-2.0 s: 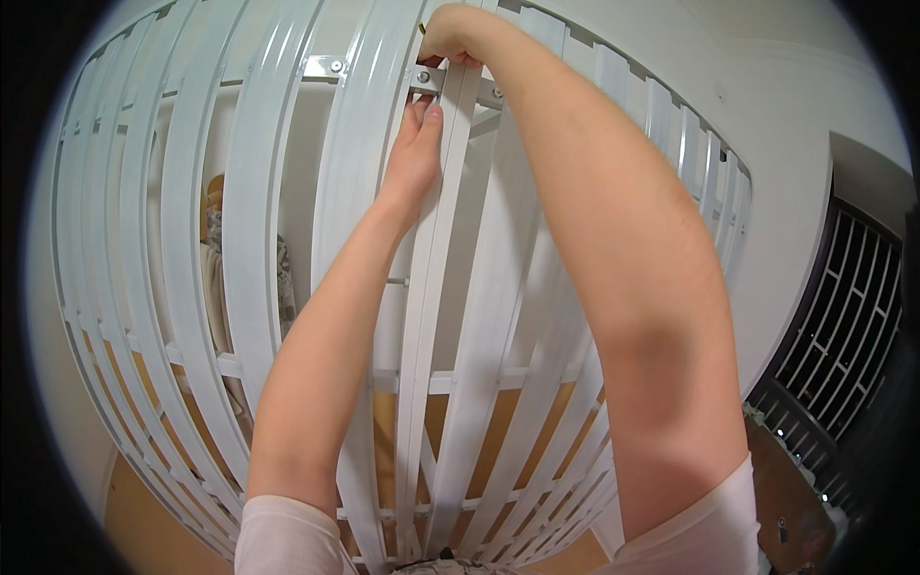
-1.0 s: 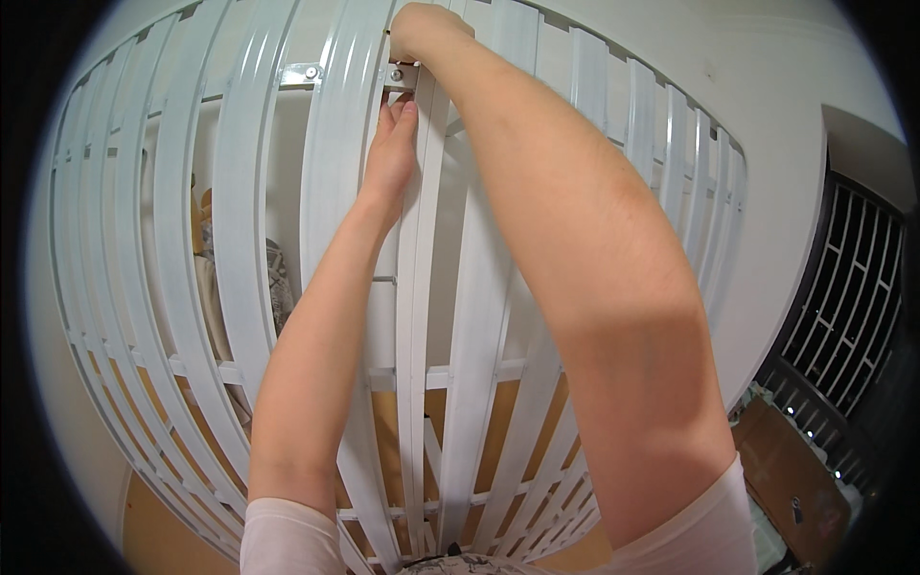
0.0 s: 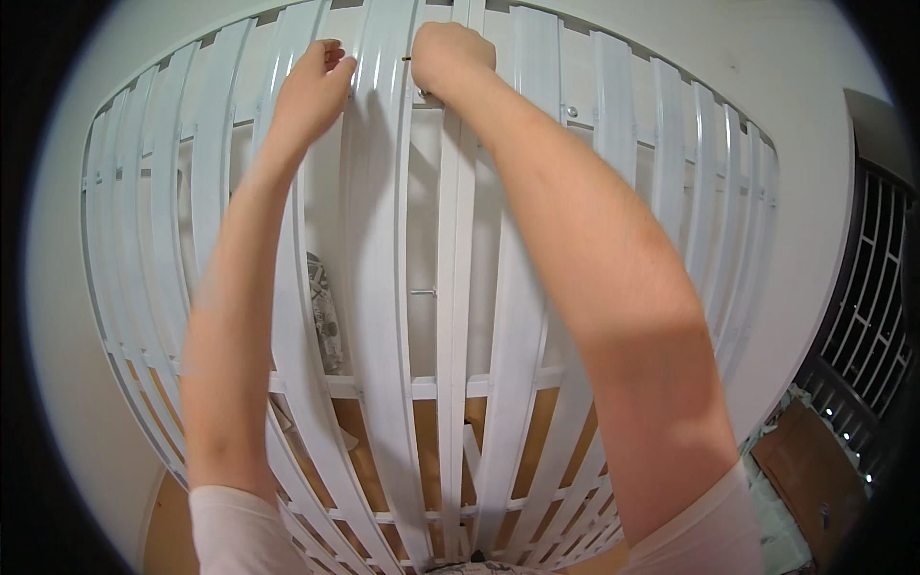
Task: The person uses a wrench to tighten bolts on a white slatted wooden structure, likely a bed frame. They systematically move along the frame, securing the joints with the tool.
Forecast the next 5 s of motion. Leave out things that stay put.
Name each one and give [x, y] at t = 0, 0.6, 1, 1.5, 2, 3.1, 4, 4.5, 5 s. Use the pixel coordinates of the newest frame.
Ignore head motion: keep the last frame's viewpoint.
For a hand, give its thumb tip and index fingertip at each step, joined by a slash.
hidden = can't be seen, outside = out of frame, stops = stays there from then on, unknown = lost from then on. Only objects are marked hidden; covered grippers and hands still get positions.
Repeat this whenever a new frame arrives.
brass-colored hex key: [407, 57] [401, 57] [403, 58] [402, 55] [406, 54] [446, 76] [431, 81] [435, 84] [438, 83]
left hand: [346, 59]/[341, 47] [404, 27]/[399, 48] [412, 19]/[414, 44] [408, 19]/[403, 40] [407, 22]/[407, 43] [415, 26]/[417, 50] [412, 25]/[408, 52] [419, 26]/[421, 50] [421, 26]/[419, 55]
right hand: [439, 81]/[432, 74] [429, 76]/[425, 67] [427, 72]/[420, 64] [423, 47]/[420, 48] [422, 49]/[420, 49] [442, 80]/[431, 77] [444, 78]/[437, 72] [445, 76]/[466, 64] [447, 83]/[458, 73]

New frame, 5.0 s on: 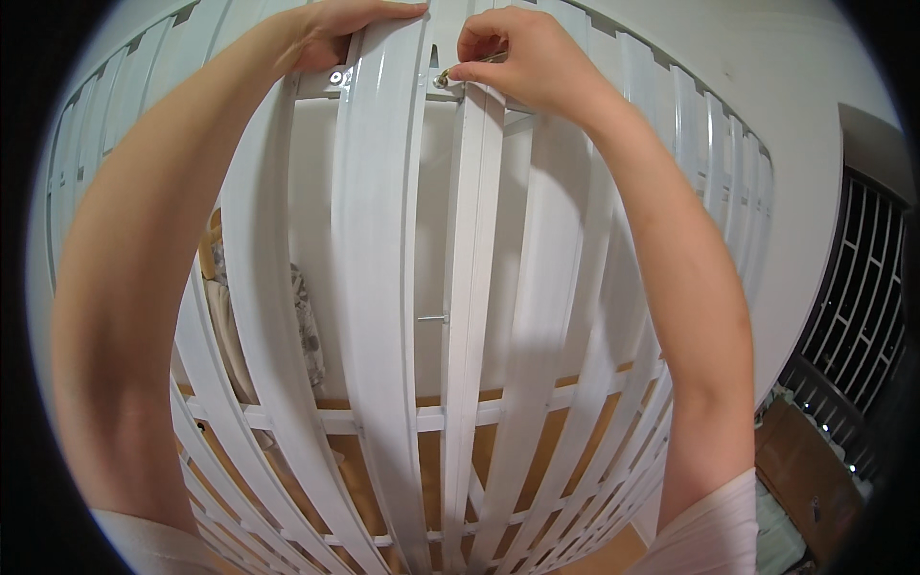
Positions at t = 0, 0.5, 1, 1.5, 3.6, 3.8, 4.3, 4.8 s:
small silver open-end wrench: [434, 56] [434, 52] [436, 58] [434, 57] [426, 256] [428, 240] [436, 166] [417, 152]
left hand: [428, 8]/[420, 42] [430, 9]/[409, 47] [415, 4]/[401, 39] [445, 35]/[449, 8] [410, 270]/[416, 243] [410, 256]/[417, 241] [418, 190]/[428, 189] [414, 175]/[425, 178]
right hand: [460, 74]/[472, 63] [455, 82]/[444, 63] [451, 68]/[439, 55] [446, 79]/[442, 42] [451, 70]/[447, 63] stops

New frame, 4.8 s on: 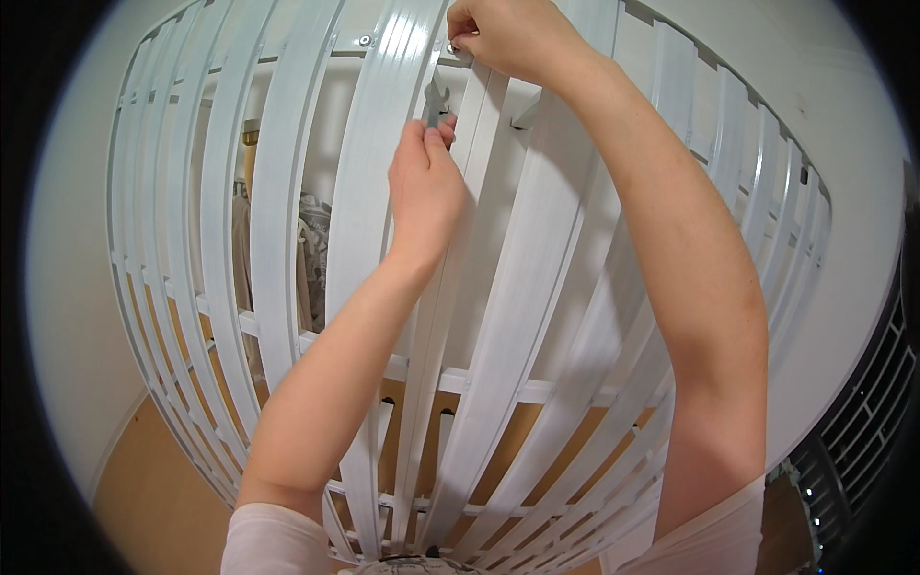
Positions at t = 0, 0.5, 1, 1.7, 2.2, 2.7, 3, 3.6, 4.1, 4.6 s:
small silver open-end wrench: [433, 111] [422, 121] [402, 87] [374, 42] [509, 4] [503, 23] [497, 24] [507, 24] [460, 12] outside
brass-colored hex key: [454, 47] hidden hidden [461, 45] [482, 35] [488, 39] [467, 42] [467, 48] [467, 53] [497, 70]
left hand: [426, 130]/[439, 136] [426, 139]/[430, 129] [438, 123]/[445, 130] [377, 53]/[364, 80] [471, 39]/[448, 40] [468, 37]/[451, 47] [474, 45]/[452, 51] [478, 32]/[457, 49] [463, 24]/[478, 53] [467, 49]/[477, 58]
right hand: [467, 33]/[467, 33] [468, 29]/[465, 34] [465, 28]/[457, 32] [469, 35]/[472, 34] [472, 41]/[481, 40] [474, 46]/[498, 39] [475, 48]/[500, 46] [478, 57]/[492, 64] [474, 64]/[495, 62] outside

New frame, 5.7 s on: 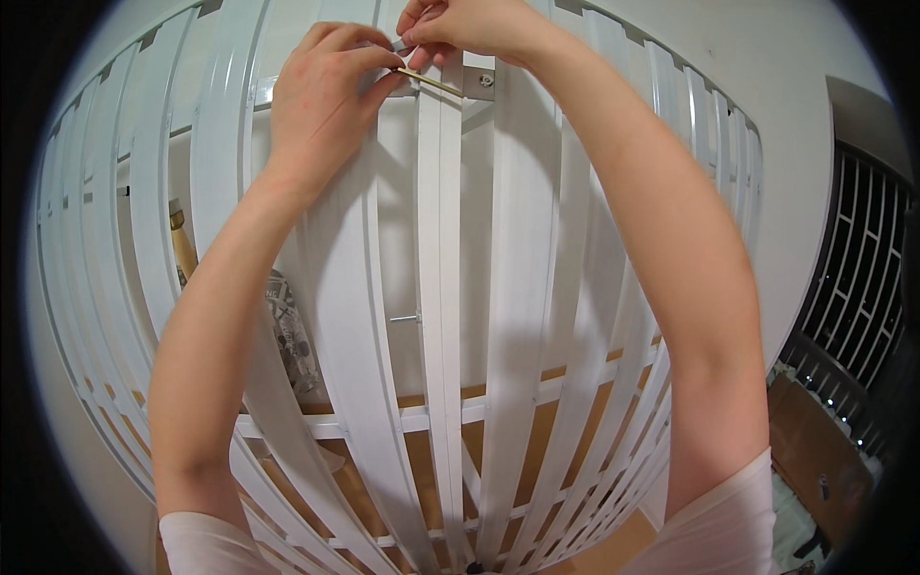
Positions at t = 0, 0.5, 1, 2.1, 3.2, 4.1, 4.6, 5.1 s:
small silver open-end wrench: [402, 47] [398, 33] hidden hidden [399, 36] [478, 359] [478, 522] hidden
brass-colored hex key: [428, 82] [427, 80] [432, 78] [424, 77] [422, 80] [419, 443] hidden hidden
left hand: [395, 72]/[392, 62] [390, 70]/[390, 58] [396, 72]/[396, 59] [389, 69]/[385, 51] [395, 67]/[382, 53] [421, 390]/[447, 391] [473, 542]/[468, 532] [461, 560]/[459, 549]
right hand: [412, 36]/[402, 43] [399, 13]/[395, 16] [407, 15]/[403, 16] [387, 38]/[386, 34] outside [510, 343]/[496, 335] [483, 540]/[485, 534] [474, 550]/[473, 546]

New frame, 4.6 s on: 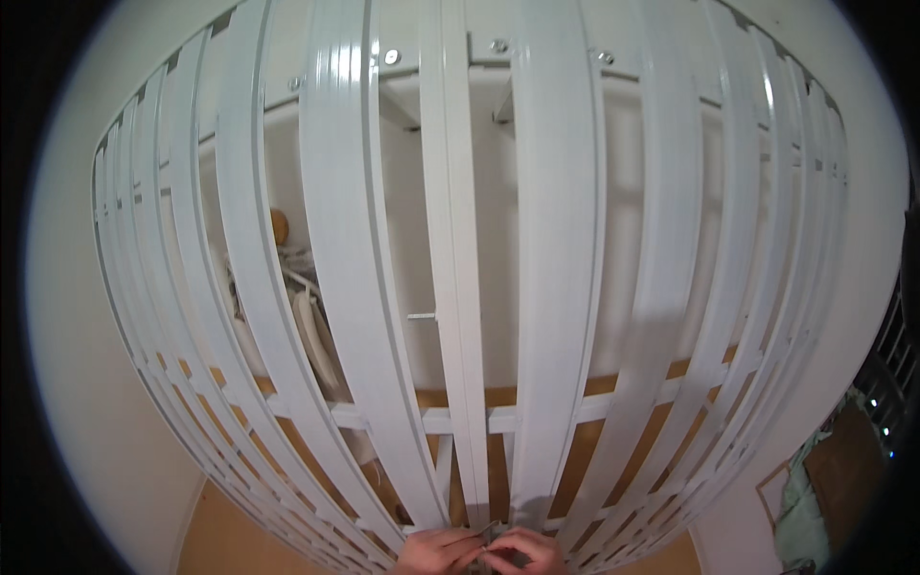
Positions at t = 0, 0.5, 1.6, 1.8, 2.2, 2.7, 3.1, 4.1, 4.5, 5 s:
small silver open-end wrench: [492, 535] hidden hidden hidden [506, 512] outside [407, 26] [413, 30] [413, 29] [405, 32]
brass-colored hex key: hidden hidden hidden hidden hidden outside outside [401, 11] [407, 3] hidden
left hand: [482, 553]/[480, 543] [466, 568]/[467, 557] [454, 556]/[455, 553] [457, 560]/[456, 557] [500, 529]/[497, 520] [443, 133]/[419, 116] [420, 62]/[429, 71] [434, 71]/[436, 68] [449, 94]/[419, 70] [452, 98]/[415, 61]
right hand: [489, 555]/[493, 549] [483, 561]/[483, 556] [464, 558]/[472, 555] [470, 554]/[475, 546] [524, 517]/[517, 506] outside [400, 2]/outside [411, 1]/[418, 0] [409, 7]/outside [403, 10]/[415, 2]

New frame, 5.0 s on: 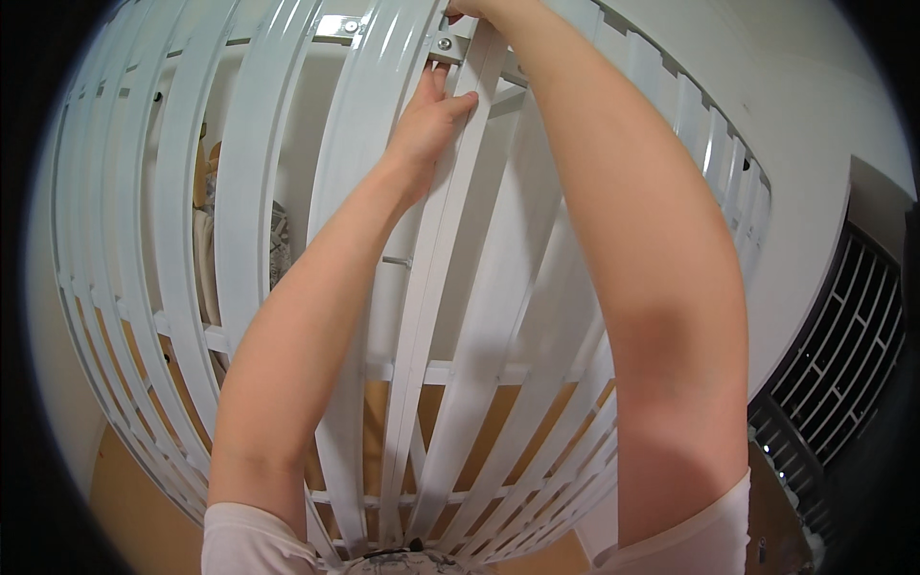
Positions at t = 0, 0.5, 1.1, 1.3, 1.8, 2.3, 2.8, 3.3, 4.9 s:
small silver open-end wrench: [444, 22] [454, 26] [451, 26] [450, 26] [448, 26] [454, 25] [462, 23] [458, 19] [454, 5]
brass-colored hex key: hidden hidden outside outside [449, 2] outside outside outside hidden
right hand: [453, 4]/[464, 0] [459, 28]/[466, 8] [447, 29]/[456, 11] [447, 31]/[458, 15] [449, 25]/[467, 16] [454, 29]/[462, 24] outside outside outside

